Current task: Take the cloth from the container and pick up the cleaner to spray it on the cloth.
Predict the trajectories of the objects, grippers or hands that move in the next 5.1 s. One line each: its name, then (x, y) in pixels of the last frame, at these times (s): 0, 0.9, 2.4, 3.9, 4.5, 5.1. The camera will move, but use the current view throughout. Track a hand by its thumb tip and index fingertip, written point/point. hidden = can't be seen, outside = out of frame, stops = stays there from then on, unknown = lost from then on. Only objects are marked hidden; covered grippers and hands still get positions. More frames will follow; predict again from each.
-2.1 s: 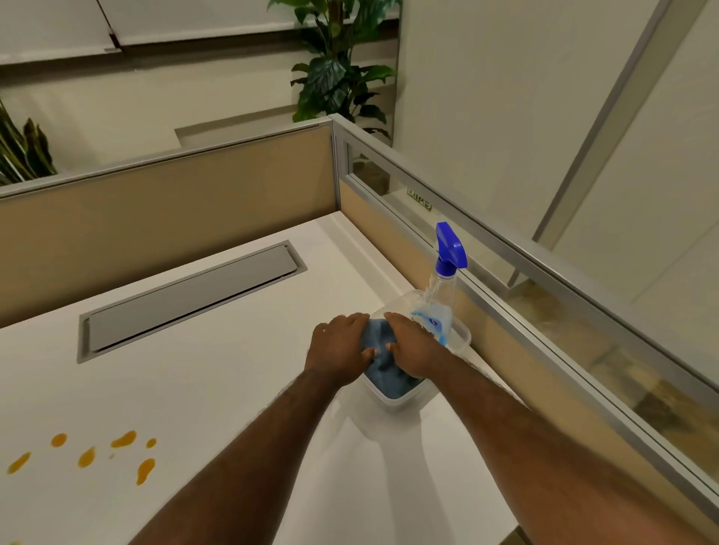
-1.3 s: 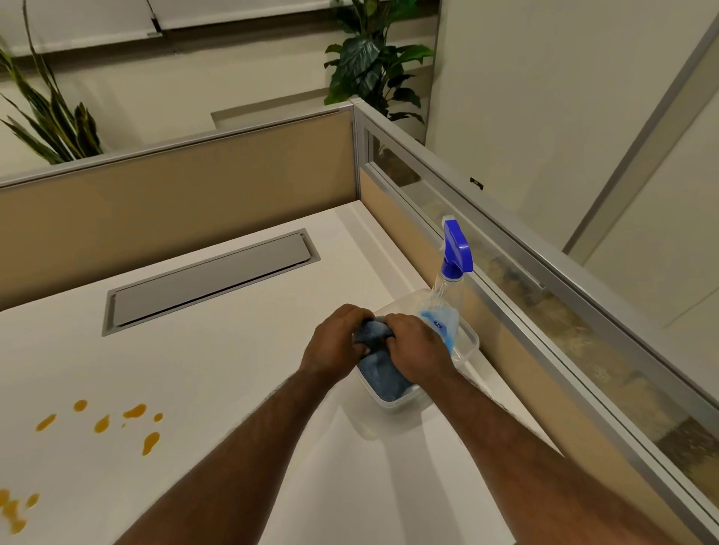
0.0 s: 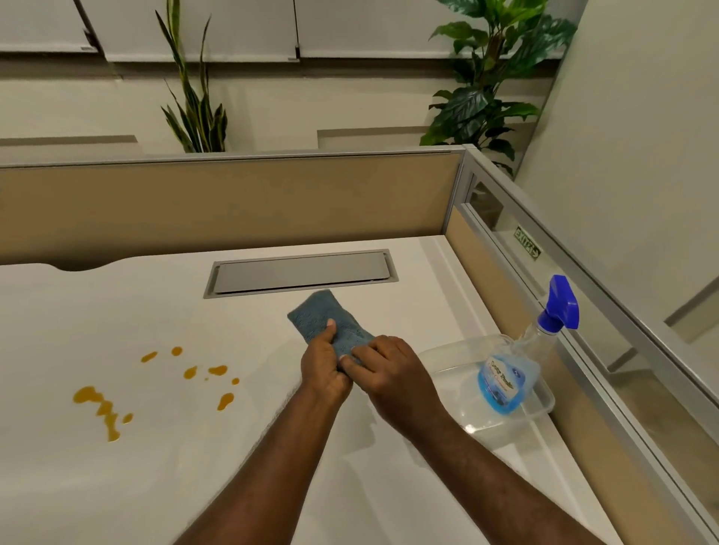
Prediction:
blue cloth: (331, 325) (338, 305) (282, 273) (278, 288) (266, 310) (255, 327)
spray cleaner bottle with blue trigger: (526, 354) (526, 354) (354, 366) (351, 376) (355, 372) (352, 370)
left hand: (336, 318)/(348, 327) (327, 295)/(326, 283) (278, 263)/(278, 251) (264, 278)/(265, 265) (254, 301)/(256, 289) (240, 316)/(245, 303)
right hand: (353, 369)/(348, 354) (533, 314)/(579, 310) (306, 289)/(317, 291) (328, 309)/(335, 306) (343, 316)/(358, 307) (333, 339)/(375, 320)

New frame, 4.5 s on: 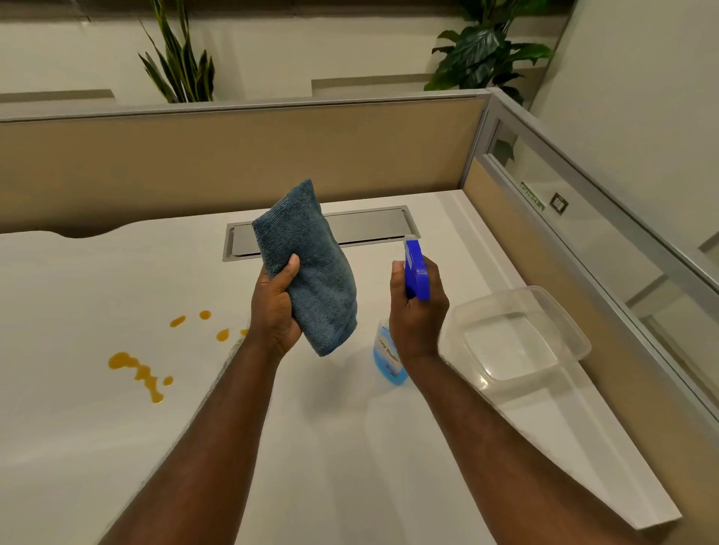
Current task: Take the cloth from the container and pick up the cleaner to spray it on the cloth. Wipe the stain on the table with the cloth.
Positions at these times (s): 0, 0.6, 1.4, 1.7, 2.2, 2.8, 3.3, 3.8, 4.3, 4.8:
blue cloth: (309, 267) (300, 285) (309, 469) (350, 401) (295, 383) (267, 384) (265, 357) (270, 352) (223, 342) (273, 347)
left hand: (298, 258)/(298, 246) (286, 274)/(288, 261) (267, 450)/(266, 409) (173, 461)/(140, 421) (124, 454)/(90, 412) (119, 453)/(77, 409) (114, 452)/(80, 410) (115, 453)/(79, 411) (117, 451)/(76, 410) (113, 458)/(70, 414)
right hand: (395, 269)/(407, 261) (384, 293)/(425, 273) (334, 426)/(322, 417) (343, 383)/(364, 368) (279, 361)/(294, 366) (228, 395)/(248, 347) (225, 359)/(239, 324) (244, 350)/(253, 323) (193, 346)/(196, 324) (249, 344)/(258, 320)

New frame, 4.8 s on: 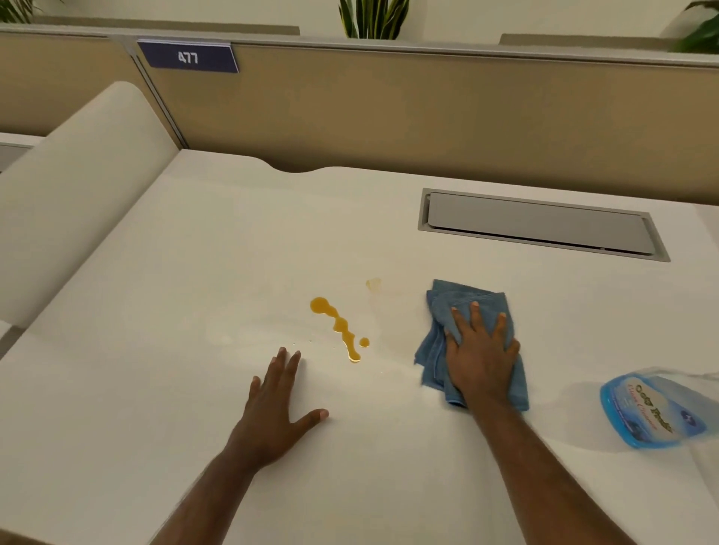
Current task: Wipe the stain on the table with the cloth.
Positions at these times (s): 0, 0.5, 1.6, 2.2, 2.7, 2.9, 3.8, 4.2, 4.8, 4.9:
blue cloth: (472, 343) (369, 291) (356, 348) (450, 420) (342, 441) (294, 430) (259, 323) (405, 385) (475, 453) (480, 459)
left hand: (324, 407)/(290, 348) (262, 399)/(229, 341) (220, 409)/(185, 339) (282, 457)/(253, 375) (253, 479)/(223, 393) (221, 456)/(193, 380) (172, 439)/(155, 355) (180, 438)/(164, 354) (297, 452)/(297, 366) (322, 448)/(323, 373)
right hand: (446, 331)/(457, 307) (343, 280)/(353, 261) (336, 346)/(345, 322) (418, 410)/(434, 383) (307, 447)/(315, 408) (258, 439)/(267, 400) (236, 314)/(254, 292) (395, 375)/(413, 358) (512, 441)/(514, 425) (506, 442)/(501, 418)

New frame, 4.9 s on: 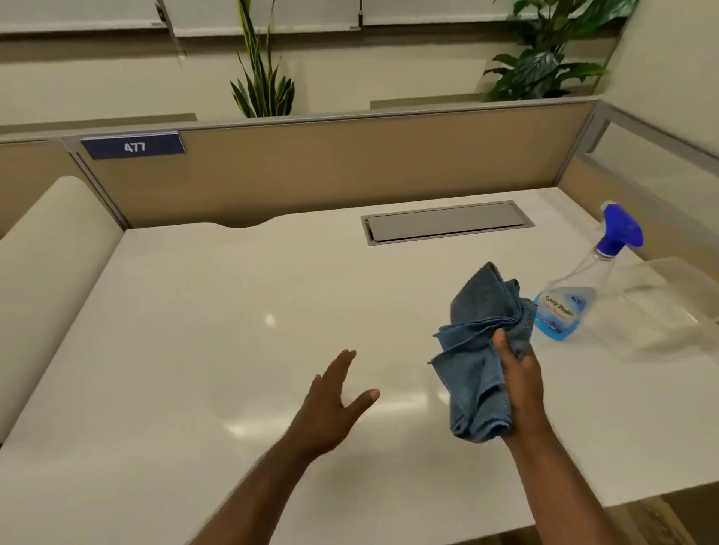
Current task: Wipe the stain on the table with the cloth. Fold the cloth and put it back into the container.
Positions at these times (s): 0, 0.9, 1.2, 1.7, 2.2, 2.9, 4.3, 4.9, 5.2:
blue cloth: (481, 352) (512, 342) (524, 335) (575, 323) outside outside (675, 298) (666, 294) (673, 297)
left hand: (378, 390)/(353, 349) (459, 346)/(464, 317) (465, 308)/(480, 315) (532, 345)/(538, 302) (687, 308)/(687, 328) (708, 274)/(704, 264) (659, 324)/(627, 278) (660, 320)/(627, 273) (681, 328)/(630, 297)
right hand: (492, 330)/(483, 323) (527, 346)/(518, 304) (565, 314)/(545, 312) (575, 348)/(588, 318) (715, 368)/outside outside/(715, 265) (664, 299)/(662, 288) (636, 311)/(629, 309) (664, 294)/(653, 286)

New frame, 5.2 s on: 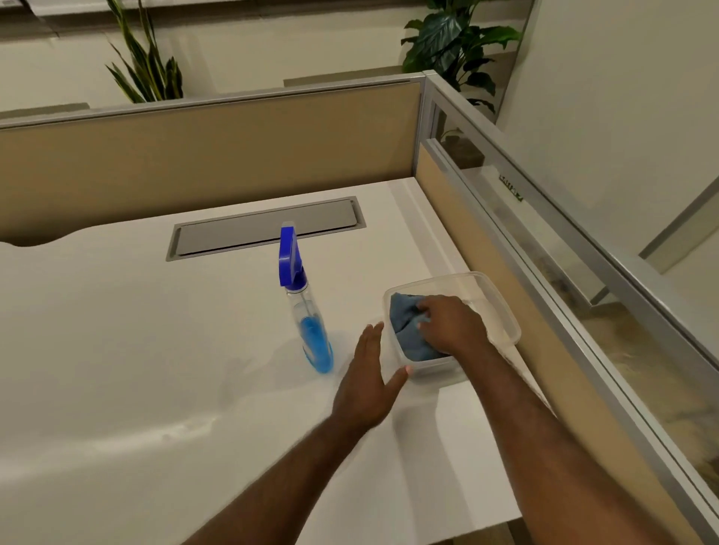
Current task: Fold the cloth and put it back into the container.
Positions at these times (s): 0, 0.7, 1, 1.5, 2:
spray cleaner bottle with blue trigger: (306, 309) (305, 303) (358, 276) (501, 255) (499, 286)
left hand: (412, 365)/(380, 324) (334, 411)/(289, 356) stops
right hand: (422, 318)/(422, 306) (286, 323)/(318, 301) (337, 291)/(372, 272) (475, 267)/(517, 248) (477, 298)/(512, 282)

